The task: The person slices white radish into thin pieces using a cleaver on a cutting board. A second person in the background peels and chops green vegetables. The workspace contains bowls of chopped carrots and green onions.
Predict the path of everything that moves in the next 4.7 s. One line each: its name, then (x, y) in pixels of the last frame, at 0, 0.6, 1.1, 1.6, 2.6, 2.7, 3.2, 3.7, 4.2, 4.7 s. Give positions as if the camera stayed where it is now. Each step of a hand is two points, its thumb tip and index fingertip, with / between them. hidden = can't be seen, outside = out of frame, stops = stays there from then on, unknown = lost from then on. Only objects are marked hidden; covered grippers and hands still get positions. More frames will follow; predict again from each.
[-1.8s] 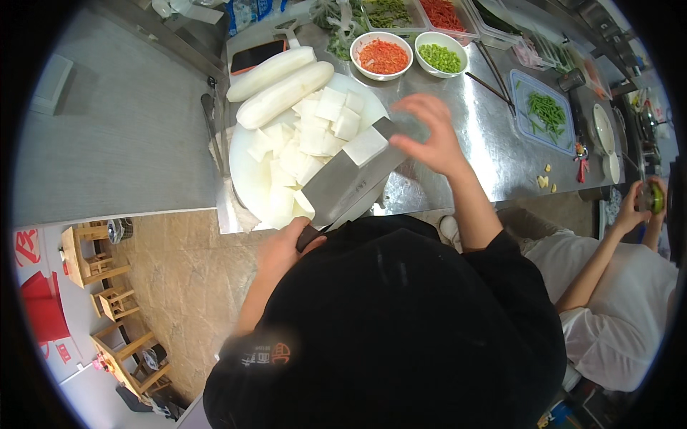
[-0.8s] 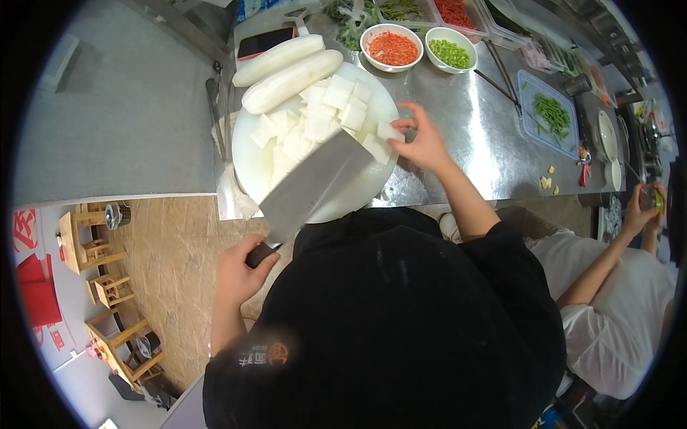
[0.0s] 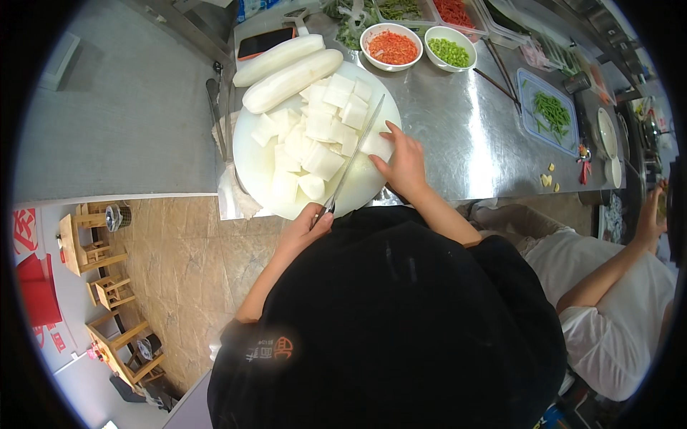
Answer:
steel cleaver: (351, 159) (360, 156) (359, 146) (367, 152) (366, 148) (364, 144) (364, 147) (368, 148) (368, 152) (372, 148)
left hand: (331, 212)/(328, 217) (343, 208)/(338, 214) (341, 187)/(340, 203) (348, 200)/(341, 214) (345, 193)/(346, 209) (342, 193)/(345, 209) (346, 195)/(345, 211) (349, 196)/(346, 212) (346, 194)/(343, 211) (353, 195)/(351, 211)
right hand: (374, 157)/(389, 123) (376, 152)/(382, 133) (375, 151)/(383, 133) (375, 151)/(386, 135) (402, 143)/(409, 133) (418, 140)/(425, 130) (379, 142)/(385, 134) (379, 143)/(385, 135) (378, 144)/(386, 141) (384, 141)/(392, 135)

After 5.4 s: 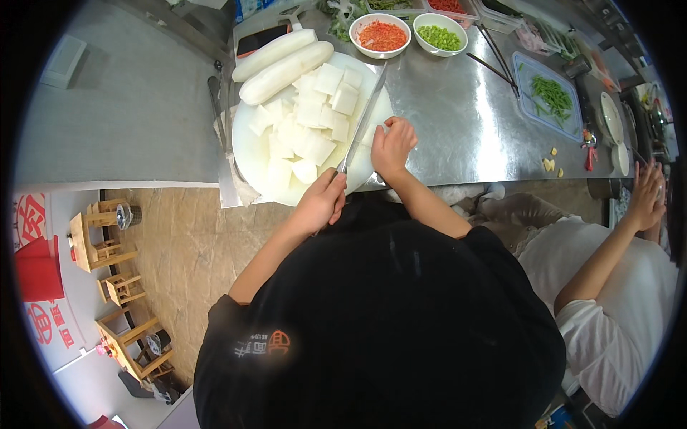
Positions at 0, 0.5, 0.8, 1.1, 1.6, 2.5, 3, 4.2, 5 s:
steel cleaver: (360, 129) (366, 135) (367, 129) (370, 136) (369, 134) (346, 120) (373, 143) (351, 116) (344, 112)
stack of white radish slices: (374, 135) (379, 134) (378, 136) (382, 135) (378, 131) (378, 137) (382, 137) hidden (382, 119)
left hand: (343, 173)/(343, 190) (350, 174)/(349, 191) (348, 174)/(347, 190) (354, 179)/(350, 196) (348, 176)/(346, 193) (324, 174)/(335, 189) (352, 186)/(354, 203) (308, 162)/(327, 183) (305, 159)/(324, 177)
right hand: (378, 130)/(387, 123) (375, 130)/(381, 126) (383, 130)/(392, 126) (381, 131)/(390, 125) (378, 133)/(383, 130) (374, 135)/(387, 130) (385, 133)/(391, 134) (398, 93)/(356, 94) (401, 91)/(361, 89)

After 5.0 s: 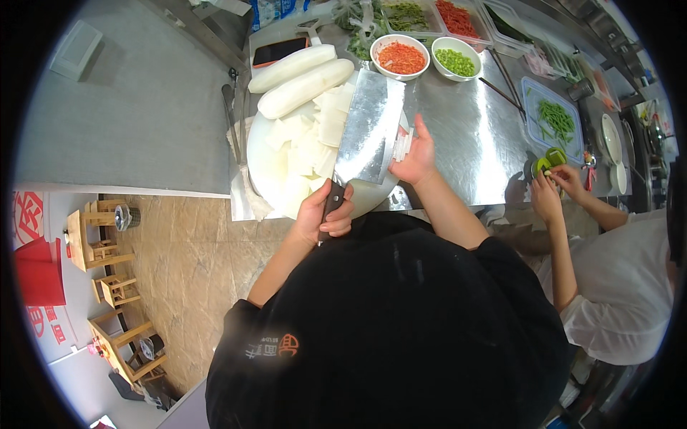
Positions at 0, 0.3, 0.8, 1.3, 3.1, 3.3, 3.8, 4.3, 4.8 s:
steel cleaver: (367, 134) (328, 127) (316, 122) (302, 119) (309, 127) (311, 124) (313, 126) (303, 127) (302, 129)
stack of white radish slices: (403, 143) (395, 141) (377, 142) (374, 153) stops
left hand: (326, 178)/(345, 196) (298, 175)/(319, 190) (294, 183)/(317, 194) (284, 189)/(309, 196) (292, 193)/(314, 203) (293, 193)/(316, 203) (295, 193)/(318, 203) (289, 194)/(312, 204) (288, 196)/(311, 206)
right hand: (419, 114)/(382, 110) (418, 112)/(387, 112) (373, 121)/(387, 113) (366, 130)/(371, 85) (370, 138)/(367, 109) (368, 134)/(369, 110) (364, 131)/(370, 110) (382, 122)/(371, 104) (382, 131)/(361, 122)

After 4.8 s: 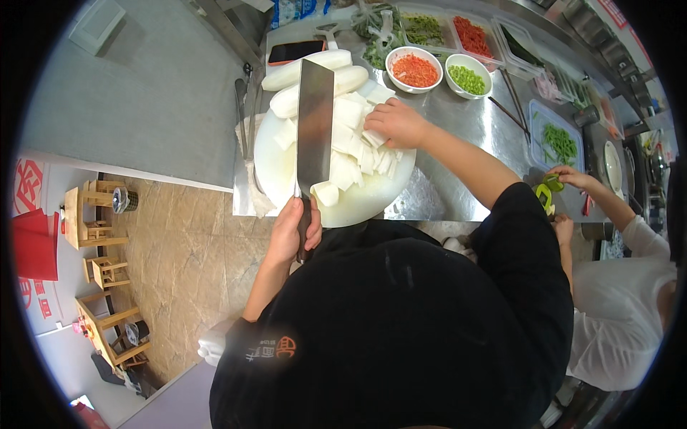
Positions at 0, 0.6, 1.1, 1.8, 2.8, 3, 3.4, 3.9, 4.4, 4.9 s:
steel cleaver: (313, 131) (317, 130) (317, 132) (403, 155) (360, 142) (359, 141) (371, 164) (377, 160) stops
stack of white radish slices: (381, 161) (381, 161) (381, 161) (384, 145) hidden hidden hidden hidden hidden hidden
stack of white radish slices: (375, 136) (370, 135) (368, 131) (498, 164) (397, 154) (392, 152) (394, 155) stops
left hand: (294, 195)/(315, 207) (297, 195)/(318, 205) (296, 197)/(318, 207) (373, 190)/(376, 210) (333, 195)/(345, 209) (331, 197)/(344, 211) (345, 208)/(347, 223) (359, 204)/(359, 219) stops
right hand: (390, 141)/(370, 130) (386, 142)/(364, 130) (383, 137)/(366, 123) (480, 162)/(491, 154) (393, 167)/(398, 140) (384, 169)/(394, 136) (391, 171)/(404, 146) stops

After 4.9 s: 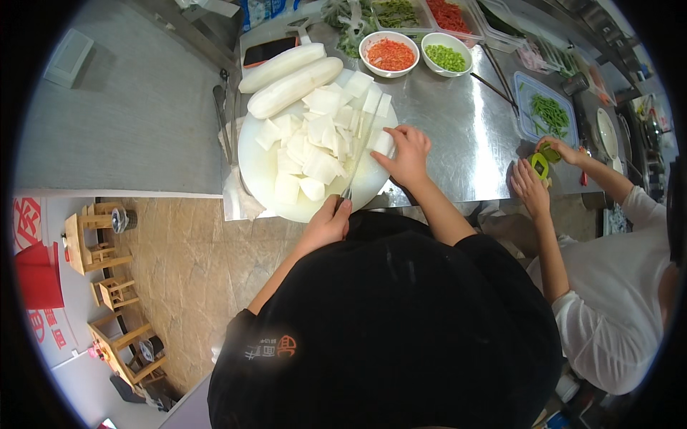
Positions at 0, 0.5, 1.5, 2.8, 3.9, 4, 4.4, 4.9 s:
steel cleaver: (362, 150) (367, 159) (361, 161) (369, 167) (367, 159) (368, 156) (368, 161) (372, 161)
left hand: (349, 199)/(348, 216) (354, 208)/(350, 221) (347, 210)/(346, 222) (355, 216)/(354, 228) (349, 204)/(349, 220) (347, 201)/(349, 217) (348, 206)/(346, 222) (352, 211)/(350, 226)
right hand: (376, 154)/(388, 129) (380, 137)/(387, 129) (379, 140)/(388, 132) (383, 138)/(392, 133) stops

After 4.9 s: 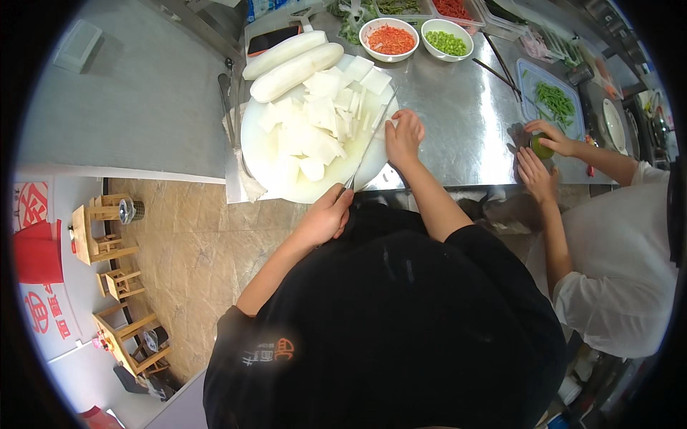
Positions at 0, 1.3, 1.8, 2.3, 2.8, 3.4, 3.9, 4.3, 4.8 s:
right hand: (386, 124)/(395, 116) (379, 139)/(391, 112) (386, 142)/(395, 117) (378, 123)/(393, 115) (381, 125)/(392, 118) (380, 125)/(390, 119) (388, 127)/(397, 120) stops

